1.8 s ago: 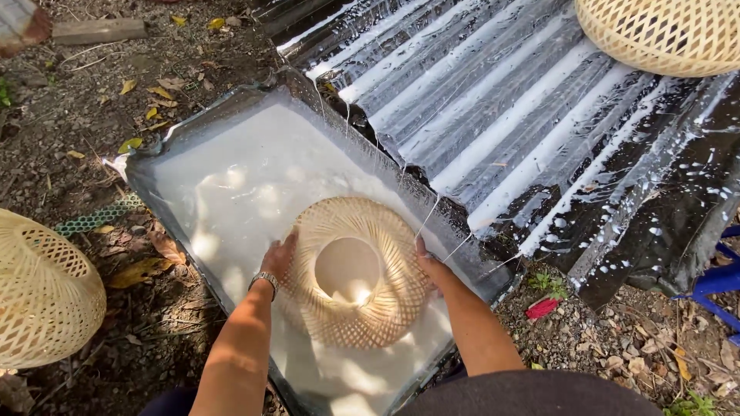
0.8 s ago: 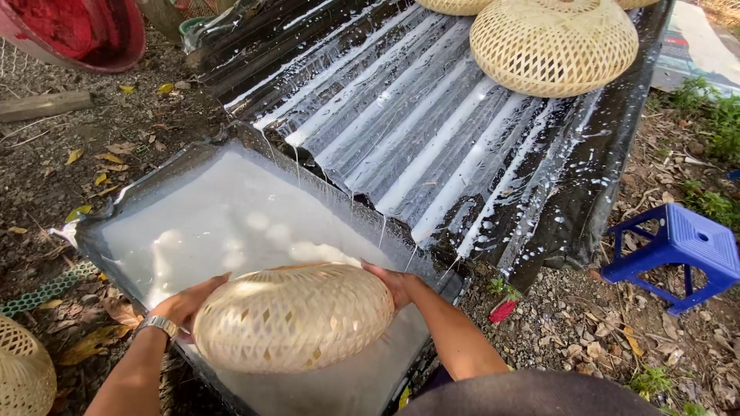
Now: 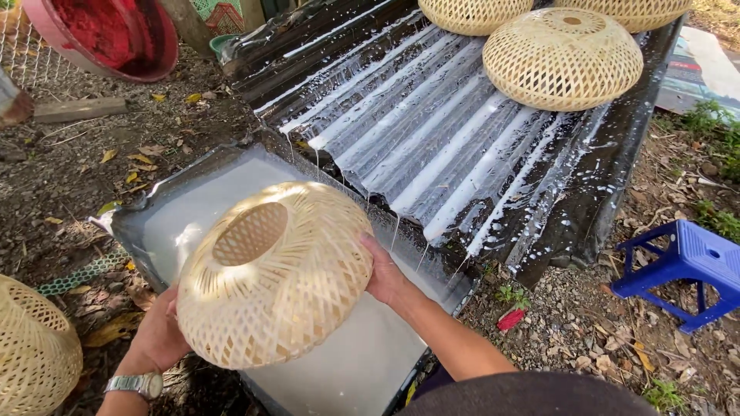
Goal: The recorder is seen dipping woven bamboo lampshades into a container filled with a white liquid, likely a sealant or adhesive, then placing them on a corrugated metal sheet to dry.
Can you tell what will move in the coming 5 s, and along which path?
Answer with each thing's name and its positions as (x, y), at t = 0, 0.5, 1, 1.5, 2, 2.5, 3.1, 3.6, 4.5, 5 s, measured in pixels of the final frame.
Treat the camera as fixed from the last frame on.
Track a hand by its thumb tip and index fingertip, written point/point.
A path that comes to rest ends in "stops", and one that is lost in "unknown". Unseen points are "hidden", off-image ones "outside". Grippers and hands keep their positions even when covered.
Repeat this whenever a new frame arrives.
woven bamboo lampshade: (275, 274) (389, 112) hidden hidden hidden hidden hidden hidden hidden hidden
woven bamboo lampshade: (32, 347) (32, 347) (32, 347) (32, 347) outside outside outside (301, 267) (317, 267) (328, 283)
left hand: (178, 280)/(206, 280) (242, 144)/(227, 127) (314, 223)/(295, 191) (152, 303)/(125, 289) (77, 334)/outside (49, 332)/outside outside (232, 249)/(219, 239) (288, 247)/(268, 244) (275, 264)/(277, 252)
right hand: (364, 234)/(341, 236) (500, 126)/(475, 103) (404, 138)/(412, 133) (363, 219)/(370, 207) (378, 232)/(384, 222) (374, 231)/(383, 221) (310, 274)/(314, 252) (363, 256)/(374, 237) (375, 277)/(387, 262) (375, 251)/(377, 260)

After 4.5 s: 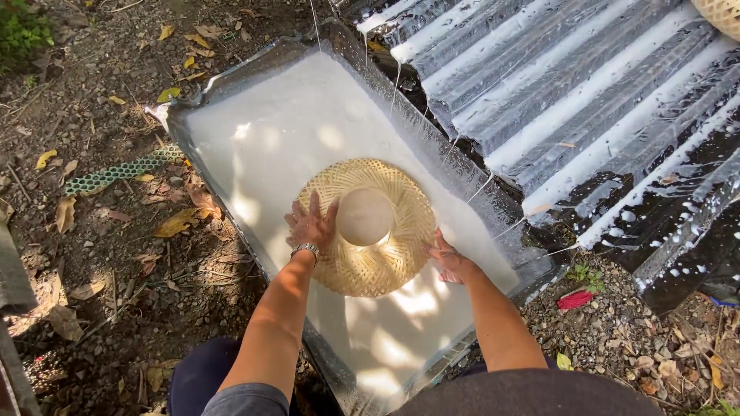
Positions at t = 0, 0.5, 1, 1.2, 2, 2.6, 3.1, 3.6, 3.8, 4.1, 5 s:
woven bamboo lampshade: (364, 226) (374, 249) (368, 256) (367, 248) (359, 199) (367, 207) (358, 236) (360, 262) (335, 261) (300, 216) outside
left hand: (337, 202)/(314, 192) (317, 211)/(321, 197) (360, 290)/(343, 217) (356, 292)/(342, 216) (317, 191)/(268, 158) (311, 198)/(286, 190) (309, 203)/(284, 213) (290, 226)/(275, 256) (263, 228)/(248, 262) (220, 215)/(204, 239) outside
right hand: (425, 246)/(441, 230) (438, 225)/(433, 230) (436, 219)/(435, 226) (436, 212)/(436, 228) (436, 185)/(434, 188) (435, 205)/(432, 219) (420, 236)/(406, 244) (442, 231)/(421, 272) (446, 232)/(440, 281) (464, 256)/(425, 265) outside

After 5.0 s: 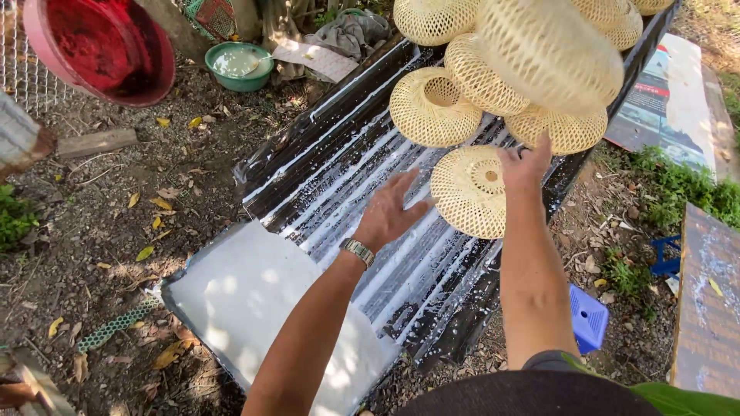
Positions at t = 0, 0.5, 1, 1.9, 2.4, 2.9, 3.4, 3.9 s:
woven bamboo lampshade: (549, 52) (534, 39) hidden hidden hidden hidden hidden hidden
small woven bamboo lampshade: hidden hidden outside outside outside outside (279, 306) (237, 285)
woven bamboo lampshade: hidden hidden outside outside outside hidden outside (259, 415)
left hand: (429, 207)/(409, 172) (307, 340)/(290, 341) (207, 406)/(211, 399) outside unknown
right hand: (537, 133)/(536, 145) (325, 312)/(331, 297) (320, 322)/(321, 320) outside outside outside (339, 308)/(347, 319) (342, 367)/(349, 372)

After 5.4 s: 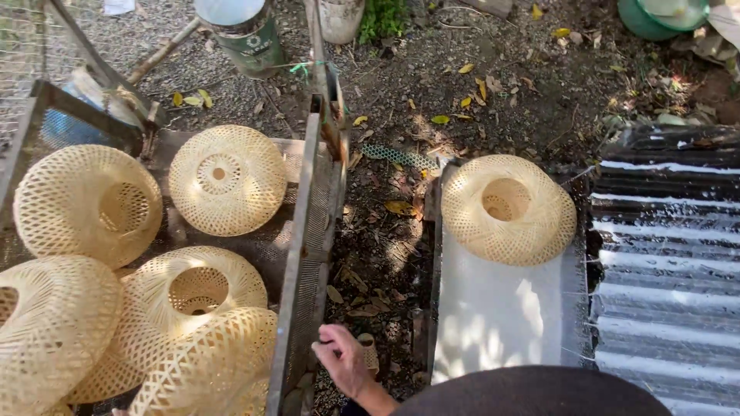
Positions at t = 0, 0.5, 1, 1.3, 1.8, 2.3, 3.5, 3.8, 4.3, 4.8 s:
woven bamboo lampshade: hidden outside (144, 390) (349, 258) (526, 201) (510, 195) hidden hidden hidden (512, 204)
small woven bamboo lampshade: (228, 180) (228, 180) (228, 180) (228, 180) (228, 180) (228, 180) (225, 204) (199, 173) (424, 132) (385, 208)
woven bamboo lampshade: (88, 206) (88, 206) (88, 206) (88, 206) (88, 206) (88, 206) (86, 233) (104, 241) (83, 214) (106, 188)
right hand: (316, 346)/(316, 334) (229, 401)/(226, 321) (250, 411)/(238, 289) (448, 289)/(468, 236) (543, 242)/(540, 238) (523, 234)/(537, 245) (226, 229)/(198, 207) (197, 206)/(158, 177) (372, 172)/(385, 125) (352, 226)/(357, 192)

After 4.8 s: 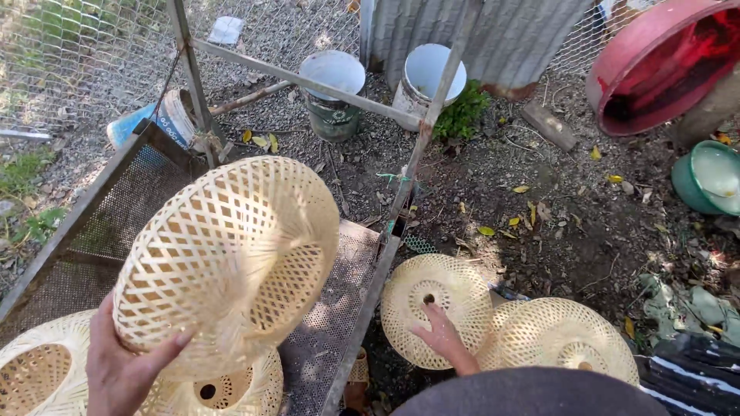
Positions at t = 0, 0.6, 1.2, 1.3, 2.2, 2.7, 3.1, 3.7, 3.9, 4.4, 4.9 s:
small woven bamboo lampshade: (437, 311) (432, 329) (428, 343) (428, 343) (428, 343) hidden hidden hidden hidden hidden hidden
woven bamboo lampshade: (227, 268) (465, 344) (439, 336) (439, 336) (439, 336) (439, 336) (439, 336) (439, 336) hidden hidden hidden
woven bamboo lampshade: (225, 384) (225, 384) (225, 384) (225, 384) outside outside (336, 385) (487, 302) (454, 304) hidden hidden
large woven bamboo lampshade: (44, 367) (44, 367) (44, 367) (44, 367) outside outside outside (148, 398) (233, 379) (460, 330) (450, 276)
left hand: (192, 333)/(141, 282) (391, 357)/(368, 342) outside outside outside outside outside outside outside outside/(450, 356) outside/(334, 413)
right hand: (413, 333)/(424, 298) (497, 367)/(515, 346) (462, 358)/(479, 360) (451, 372)/(462, 368) outside/(218, 415) outside outside/(369, 395) (452, 341)/(469, 306) (435, 344)/(450, 307) (554, 389)/(521, 356) (477, 361)/(469, 359)

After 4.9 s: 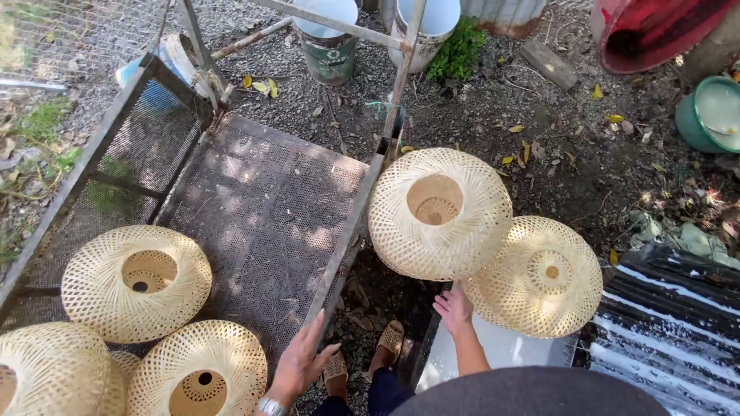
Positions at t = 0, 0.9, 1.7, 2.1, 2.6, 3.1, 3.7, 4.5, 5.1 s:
small woven bamboo lampshade: (136, 283) (136, 283) (91, 331) (141, 380) outside (370, 392) (344, 361) stops
large woven bamboo lampshade: (49, 373) outside outside outside outside outside outside hidden hidden
small woven bamboo lampshade: (199, 372) (199, 372) (199, 372) (199, 372) (199, 372) (199, 372) (199, 372) (183, 411) (196, 411)
left hand: (336, 347)/(320, 306) outside outside outside outside outside outside outside outside
right hand: (457, 287)/(452, 289) (208, 376)/(208, 338) (136, 351)/(138, 311) outside/(219, 358) outside outside/(363, 390) outside outside outside

